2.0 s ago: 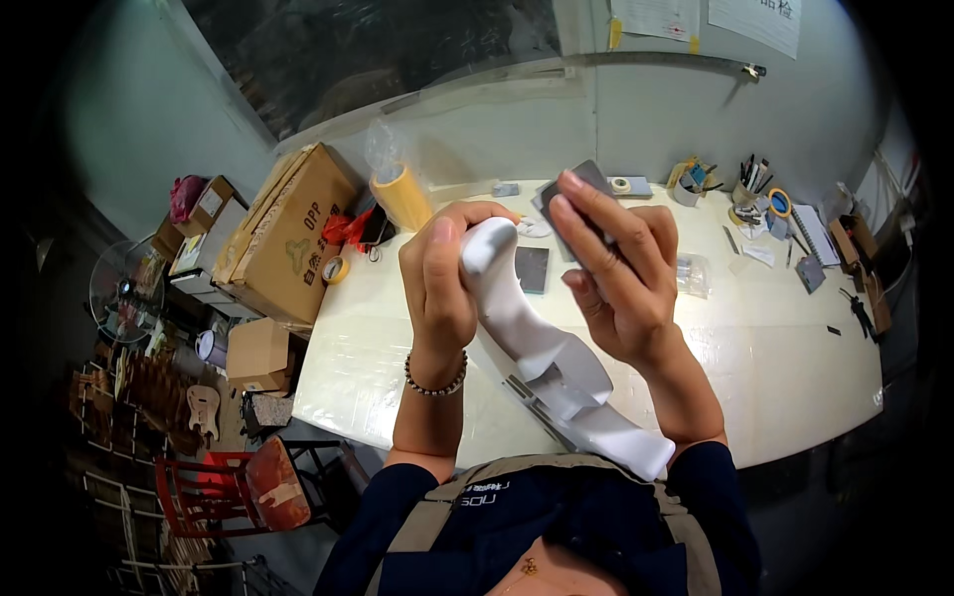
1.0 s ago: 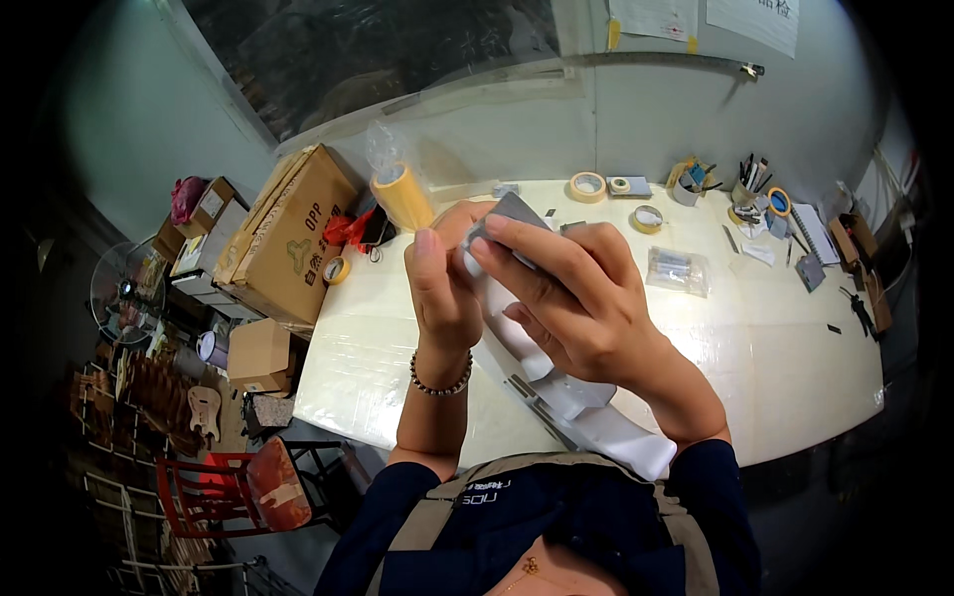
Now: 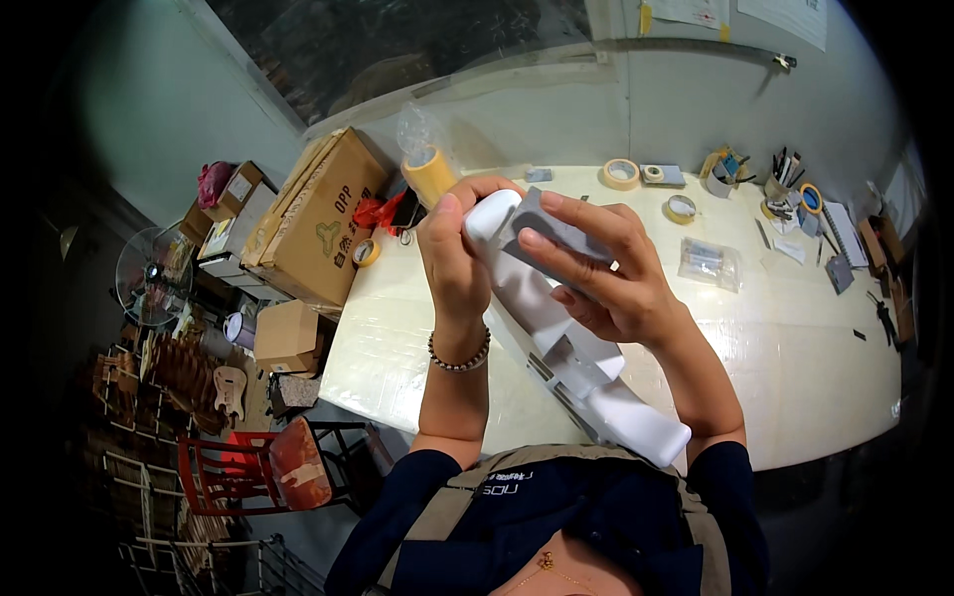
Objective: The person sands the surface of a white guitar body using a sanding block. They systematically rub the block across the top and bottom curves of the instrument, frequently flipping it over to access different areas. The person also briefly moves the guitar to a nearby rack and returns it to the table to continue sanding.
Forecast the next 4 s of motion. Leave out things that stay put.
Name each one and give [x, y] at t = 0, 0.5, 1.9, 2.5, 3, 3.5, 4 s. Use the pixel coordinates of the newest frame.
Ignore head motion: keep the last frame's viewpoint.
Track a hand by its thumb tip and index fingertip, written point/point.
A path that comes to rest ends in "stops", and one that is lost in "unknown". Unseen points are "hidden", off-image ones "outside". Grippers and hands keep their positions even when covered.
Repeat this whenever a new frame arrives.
white guitar body: [569, 346] [575, 347] [582, 354] [588, 350] [589, 363] [554, 337] [555, 326]
small gray sandpaper piece: [544, 234] [557, 235] [556, 236] [618, 228] [547, 208] [650, 227] [650, 227]
left hand: [441, 198]/[512, 194] [457, 201]/[521, 197] [415, 206]/[543, 197] [436, 200]/[554, 194] [434, 212]/[543, 195] [421, 198]/[480, 192] [415, 191]/[467, 187]
right hand: [555, 279]/[524, 241] [549, 265]/[531, 250] [555, 263]/[538, 253] [614, 272]/[591, 232] [592, 264]/[535, 221] [643, 239]/[657, 214] [632, 282]/[619, 283]

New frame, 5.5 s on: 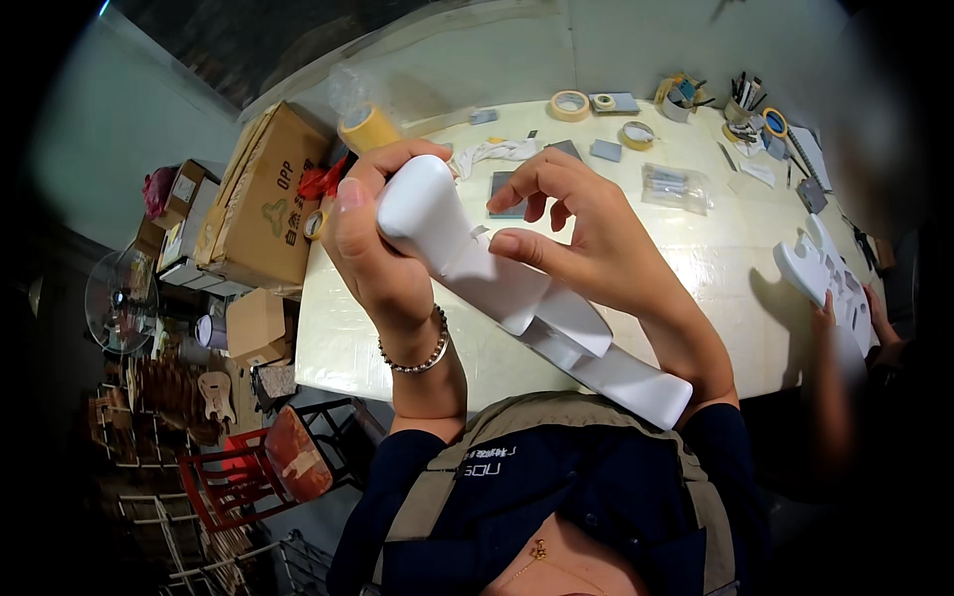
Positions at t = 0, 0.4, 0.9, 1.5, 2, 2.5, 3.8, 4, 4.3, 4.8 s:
white guitar body: [537, 310] [534, 297] [452, 289] [455, 284] [432, 343] [444, 300] [482, 322] [488, 343] [508, 355] [518, 353]
gray and blue sanding block: [507, 194] [507, 194] [507, 194] [507, 194] [507, 194] [510, 192] [596, 281] [543, 299] [483, 304] [414, 292]
small strip of tape: [479, 234] [607, 212] [676, 414] [676, 398] hidden hidden hidden hidden hidden hidden
left hand: [341, 185]/[424, 152] [341, 139]/[418, 122] [268, 153]/[311, 116] [258, 160]/[302, 121] [202, 329]/[240, 290] [259, 280]/[269, 258] [347, 377]/[342, 361] [380, 398]/[386, 390] [405, 410]/[408, 413] [419, 412]/[408, 413]
right hand: [492, 245]/[508, 213] [627, 222]/[629, 219] [678, 412]/[673, 415] [676, 399]/[672, 407] [615, 304]/[625, 291] [494, 236]/[485, 183] [601, 303]/[603, 267] [552, 326]/[545, 287] [515, 344]/[497, 298] [454, 336]/[430, 295]

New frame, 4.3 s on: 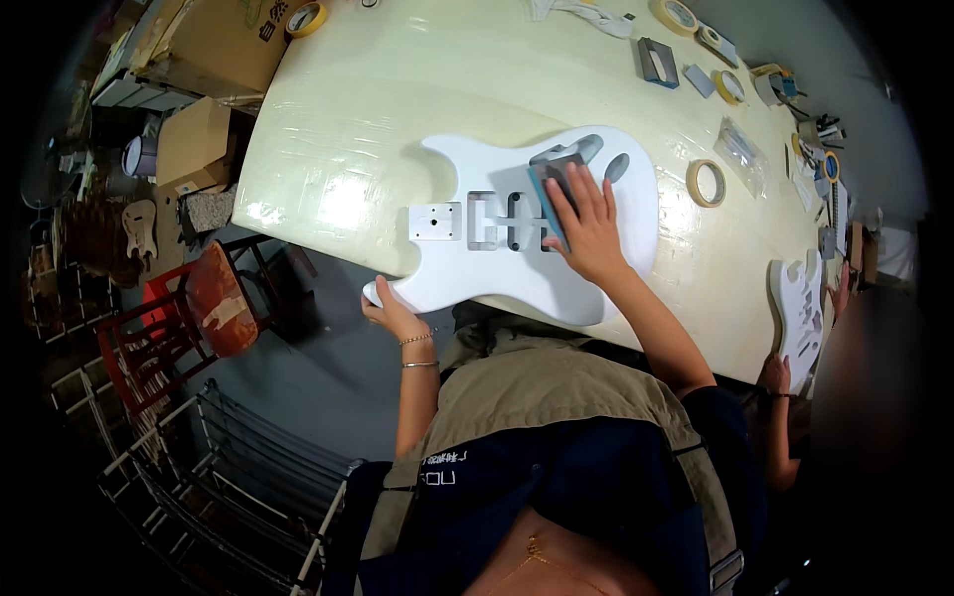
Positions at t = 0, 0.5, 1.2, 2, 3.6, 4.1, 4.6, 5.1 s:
white guitar body: [514, 238] [532, 243] [524, 232] [520, 230] [507, 221] [505, 216] [514, 211] [507, 198]
gray and blue sanding block: [563, 197] [465, 143] [551, 105] [640, 146] [656, 194] [629, 241] [636, 242] [634, 270]
left hand: [377, 278]/[375, 279] [394, 284]/[375, 280] [386, 283]/[368, 278] [377, 279]/[365, 267] [368, 272]/[362, 261] [369, 268]/[365, 258] stops
right hand: [546, 238]/[552, 181] [470, 203]/[457, 144] [536, 144]/[545, 95] [605, 177]/[620, 131] [612, 242]/[605, 198] [565, 269]/[588, 220] [575, 252]/[602, 214] [586, 287]/[609, 250]

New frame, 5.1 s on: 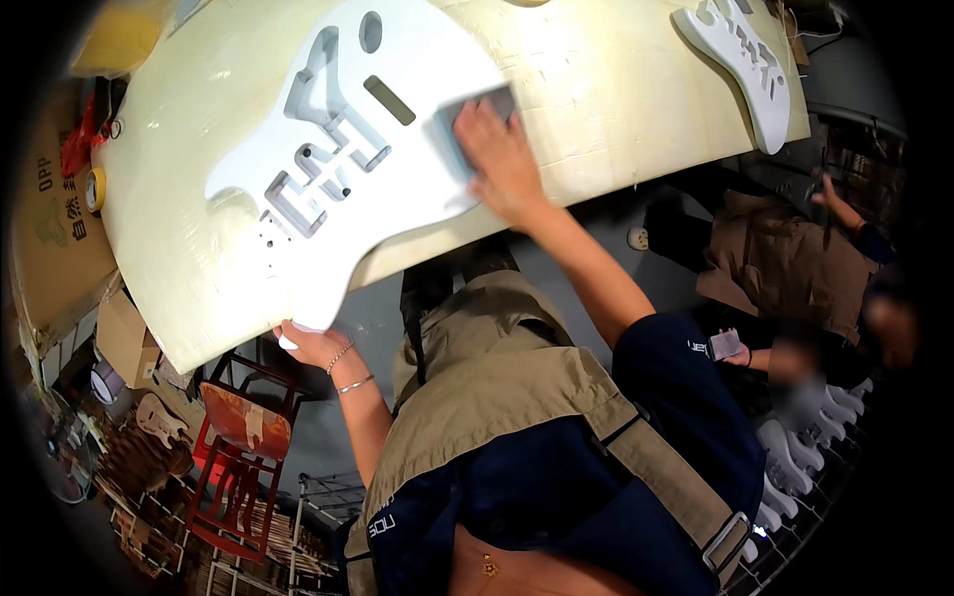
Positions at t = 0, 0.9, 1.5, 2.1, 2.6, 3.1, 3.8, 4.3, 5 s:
white guitar body: [350, 156] [359, 150] [350, 159] [339, 167] [335, 170] [346, 158] [336, 151] [339, 36] outside
gray and blue sanding block: [477, 133] [328, 270] [307, 215] [323, 238] [308, 297] [339, 237] [539, 49] hidden hidden
left hand: [281, 317]/[279, 307] [290, 308]/[282, 301] [300, 302]/[287, 302] [299, 312]/[290, 300] [288, 345]/[296, 300] [281, 341]/[284, 304] [253, 316]/[256, 303] unknown
right hand: [467, 183]/[459, 128] [357, 310]/[317, 266] [315, 244]/[272, 211] [332, 277]/[287, 242] [345, 331]/[296, 301] [369, 289]/[324, 252] [524, 76]/[531, 32] unknown

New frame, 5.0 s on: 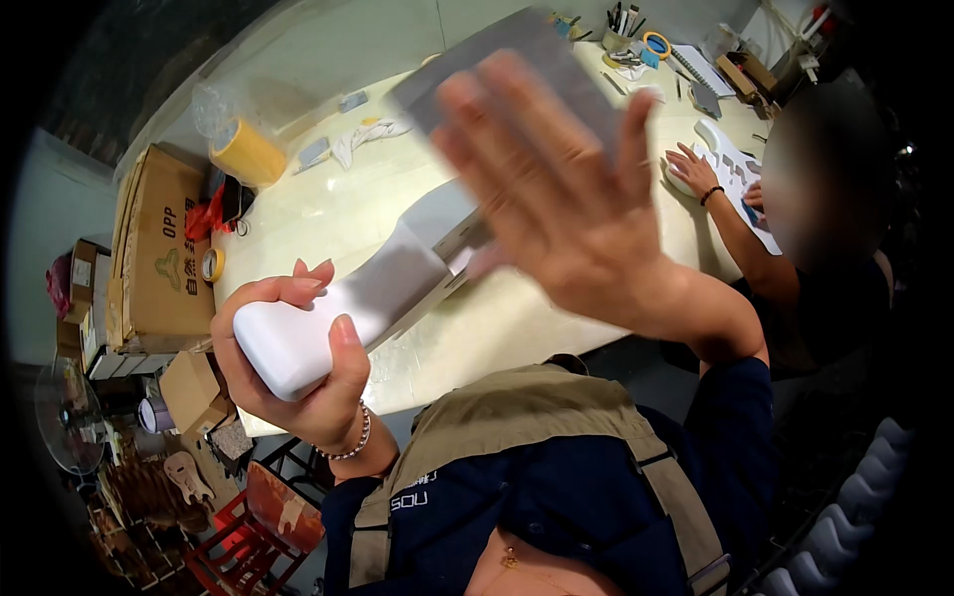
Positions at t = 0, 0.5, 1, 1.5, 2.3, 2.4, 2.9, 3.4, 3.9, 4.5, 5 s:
white guitar body: [425, 253] [430, 247] [431, 241] [430, 237] [383, 297] [375, 300] [354, 302] [345, 324] [322, 345] [298, 409] [367, 368]
gray and blue sanding block: [507, 112] [568, 111] [567, 110] [583, 104] [451, 210] [444, 210] [403, 251] [363, 278] [371, 260] [303, 300] [436, 293]
left hand: [344, 323]/[265, 278] [330, 330]/[249, 286] [315, 331]/[238, 285] [319, 327]/[245, 280] [265, 355]/[184, 320] [270, 355]/[179, 319] [394, 304]/[356, 269] [368, 350]/[344, 323] [201, 407]/[201, 381] [226, 484]/[227, 462] [212, 459]/[212, 436]
right hand: [482, 240]/[462, 137] [508, 209]/[512, 115] [520, 223]/[515, 145] [556, 173]/[556, 110] [439, 247]/[440, 182] [439, 241]/[440, 181] [401, 301]/[389, 227] [372, 354]/[346, 256] [356, 338]/[341, 265] [337, 368]/[297, 297] [437, 272]/[421, 298]

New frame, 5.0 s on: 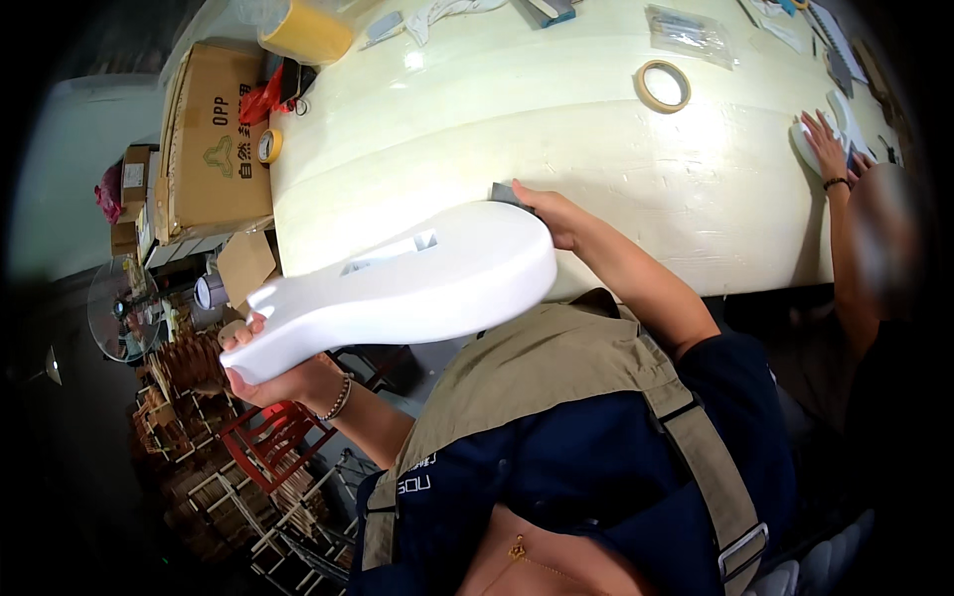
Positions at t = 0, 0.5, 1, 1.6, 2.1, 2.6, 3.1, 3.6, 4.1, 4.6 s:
white guitar body: [410, 280] [365, 186] [446, 176] [535, 133] [521, 149] [335, 253] [419, 221] [490, 256] [512, 257] [505, 255]
gray and blue sanding block: [507, 197] [538, 158] [496, 74] outside hidden [521, 129] [576, 106] [485, 125] [440, 220] [515, 126]
left hand: [231, 375]/[234, 350] [267, 346]/[247, 335] [347, 344]/[305, 324] [420, 284]/[382, 254] [375, 315]/[337, 298] [296, 376]/[270, 354] [376, 347]/[363, 326] [465, 355]/[457, 344] [483, 345]/[486, 325] [481, 346]/[485, 327]
right hand: [511, 174]/[489, 200] [551, 127]/[514, 125] [561, 56]/[509, 59] [638, 80]/outside unknown

